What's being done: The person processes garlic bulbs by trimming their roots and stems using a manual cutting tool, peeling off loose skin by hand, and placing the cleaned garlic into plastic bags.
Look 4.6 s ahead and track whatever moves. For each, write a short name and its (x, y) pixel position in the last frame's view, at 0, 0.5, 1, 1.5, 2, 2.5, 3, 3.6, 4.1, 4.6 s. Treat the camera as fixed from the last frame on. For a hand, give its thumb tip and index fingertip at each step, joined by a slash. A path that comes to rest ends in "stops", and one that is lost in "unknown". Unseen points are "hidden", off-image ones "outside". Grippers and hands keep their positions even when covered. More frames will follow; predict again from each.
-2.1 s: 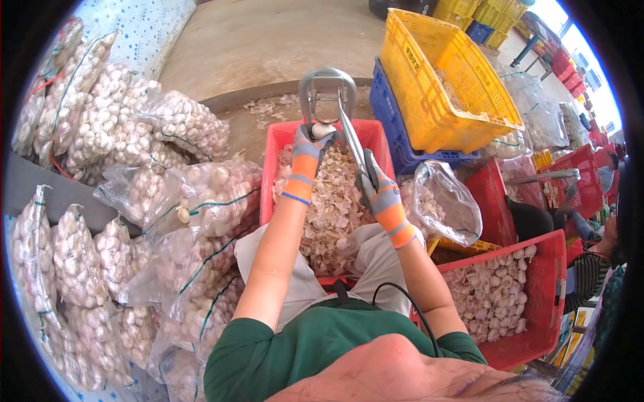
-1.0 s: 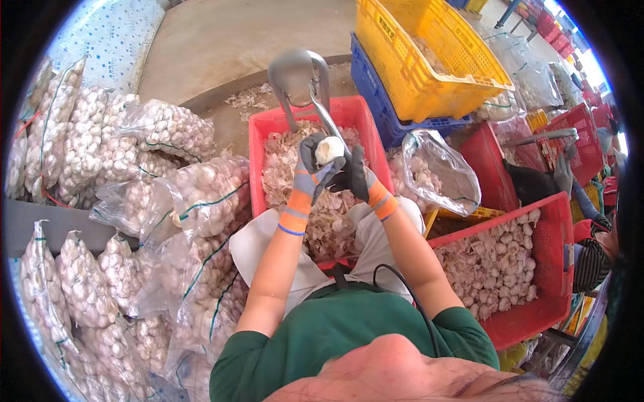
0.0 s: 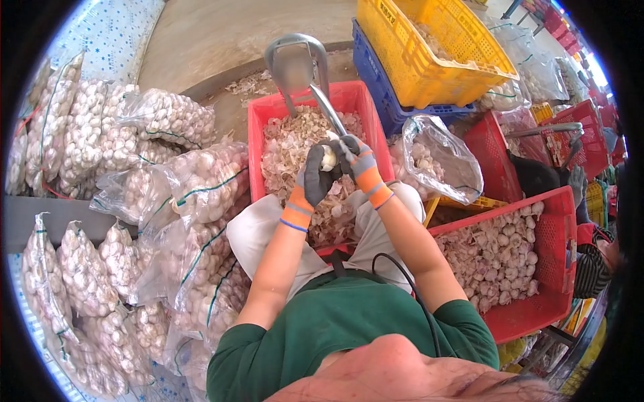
white garlic bulb: (328, 157) (333, 158) (326, 168) (315, 163) (305, 159) (327, 162) (317, 163) (302, 142) (295, 106) (294, 107)
left hand: (317, 147)/(334, 144) (328, 152)/(335, 144) (324, 157)/(341, 156) (326, 164)/(314, 151) (304, 164)/(296, 150) (337, 173)/(322, 148) (330, 173)/(314, 147) (310, 142)/(294, 130) (304, 104)/(290, 98) (303, 105)/(289, 99)
right hand: (339, 145)/(336, 139) (328, 156)/(323, 143) (330, 160)/(326, 149) (334, 156)/(336, 148) (330, 152)/(321, 160) (339, 147)/(333, 145) (328, 164)/(322, 149) (332, 139)/(346, 117) (339, 135)/(343, 111) (339, 136)/(342, 114)

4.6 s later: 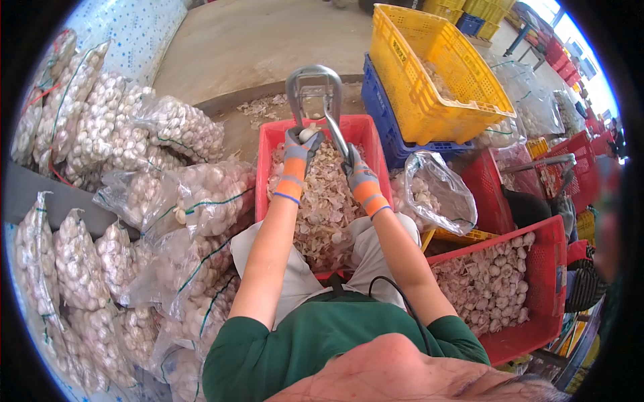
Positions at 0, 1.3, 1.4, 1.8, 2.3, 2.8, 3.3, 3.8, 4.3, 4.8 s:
white garlic bulb: (308, 135) (343, 194) (339, 187) (353, 198) (373, 196) (372, 200) (398, 200) hidden hidden hidden
metal cutter lever handle: (339, 138) (344, 150) stops
left hand: (316, 134)/(304, 126) (345, 204)/(338, 180) (340, 198)/(334, 176) (335, 195)/(340, 187) (361, 202)/(359, 192) (359, 204)/(357, 191) (346, 207)/(347, 193) (348, 197)/(351, 185) (338, 191)/(325, 180) (339, 200)/(336, 194)
right hand: (346, 166)/(352, 146) (358, 179)/(347, 180) (361, 179)/(352, 177) (366, 181)/(344, 189) (388, 186)/(371, 197) (381, 189)/(368, 195) (408, 192)/(389, 192) (476, 245)/(480, 236) (492, 285)/(498, 289) (481, 283)/(479, 281)

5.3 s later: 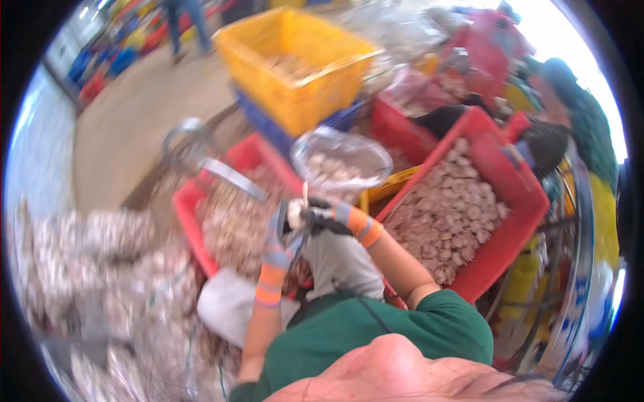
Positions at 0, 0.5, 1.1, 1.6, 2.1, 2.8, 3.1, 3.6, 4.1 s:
white garlic bulb: (298, 212) (241, 229) (248, 235) (250, 235) (246, 234) (253, 241) (252, 235) (253, 238) (252, 231)
left hand: (293, 229)/(278, 205) (250, 240)/(231, 220) (259, 237)/(242, 224) (252, 241)/(239, 225) (239, 243)/(240, 231) (233, 237)/(227, 232) (226, 245)/(234, 242) (235, 238)/(253, 233) (260, 241)/(243, 224)
right hand: (312, 209)/(301, 205) (259, 216)/(251, 210) (250, 224)/(250, 221) (263, 227)/(253, 218) (257, 239)/(246, 220) (259, 239)/(249, 227) (261, 245)/(250, 222) (265, 225)/(254, 216) (258, 233)/(251, 221)

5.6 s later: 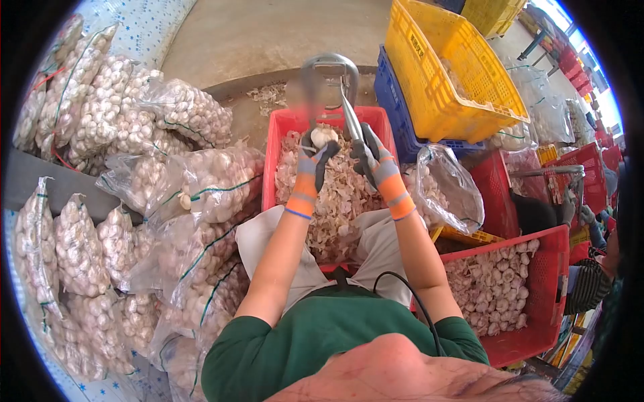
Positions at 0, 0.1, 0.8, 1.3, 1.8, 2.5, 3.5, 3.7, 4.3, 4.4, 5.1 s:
white garlic bulb: (323, 137) (324, 123) (325, 117) (325, 116) (326, 117) (324, 116) (352, 160) (354, 161) (334, 172) (332, 175) (348, 174)
metal cutter lever handle: (353, 126) (354, 123) (355, 120) (354, 120) (354, 124) (355, 128) (367, 138) stops
left hand: (334, 143)/(322, 129) (334, 128)/(322, 116) (332, 120)/(319, 109) (337, 118)/(319, 111) (337, 119)/(319, 111) (333, 119)/(323, 111) (352, 177)/(341, 153) (325, 189)/(318, 173) (342, 183)/(334, 158) (342, 186)/(334, 160) (351, 193)/(341, 159)
right hand: (359, 150)/(363, 129) (364, 144)/(366, 126) (365, 147)/(367, 126) (361, 151)/(366, 128) (359, 154)/(366, 131) (360, 155)/(365, 132) (352, 174)/(357, 146) (354, 175)/(359, 145) (352, 179)/(343, 162) stops

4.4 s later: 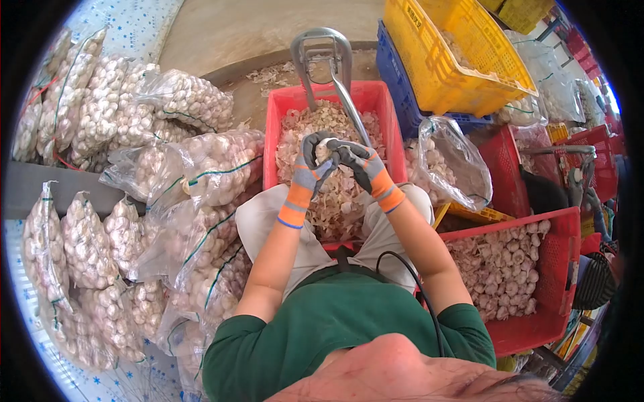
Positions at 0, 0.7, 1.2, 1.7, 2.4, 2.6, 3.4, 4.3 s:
white garlic bulb: (326, 150) (344, 149) (347, 159) (337, 160) (328, 148) (315, 124) (316, 101) (321, 118)
metal cutter lever handle: (352, 111) (352, 111) (352, 111) (352, 111) (348, 107) (346, 100) (343, 100) (350, 110)
left hand: (337, 161)/(327, 134) (349, 168)/(335, 133) (356, 172)/(339, 142) (349, 168)/(334, 143) (313, 138)/(330, 138) (300, 113)/(318, 112) (302, 93)/(322, 92) (304, 111)/(329, 108)
right hand: (346, 154)/(337, 140) (345, 152)/(339, 135) (353, 144)/(349, 140) (348, 147)/(344, 143) (355, 122)/(367, 108) (351, 120)/(354, 105) (358, 123)/(359, 103) (368, 134)/(375, 113)

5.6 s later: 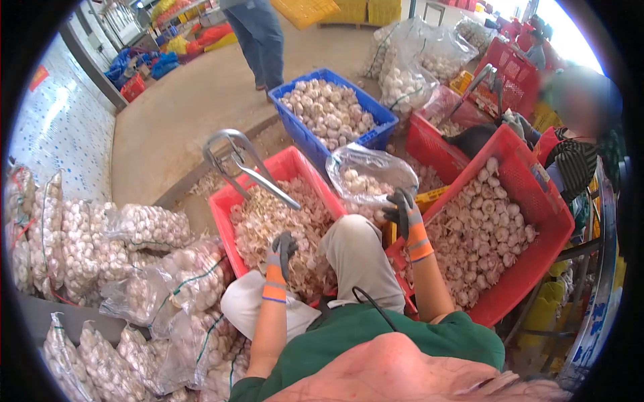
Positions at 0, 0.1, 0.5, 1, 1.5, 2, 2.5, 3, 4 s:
white garlic bulb: hidden hidden hidden hidden hidden hidden (483, 235) (354, 207) (303, 254)
left hand: (282, 235)/(286, 231) (284, 238)/(288, 234) (287, 241)/(292, 239) (286, 246)/(288, 242) (299, 248)/(300, 244) (306, 247)/(308, 247) (305, 241)/(308, 239) (298, 244)/(302, 235) (295, 245)/(300, 241)
right hand: (399, 192)/(397, 187) (397, 191)/(394, 186) (407, 194)/(407, 186) (499, 234)/(498, 229) (472, 248)/(476, 250) (460, 254)/(464, 239) (476, 228)/(481, 228) (354, 218)/(357, 199) (305, 243)/(303, 238)

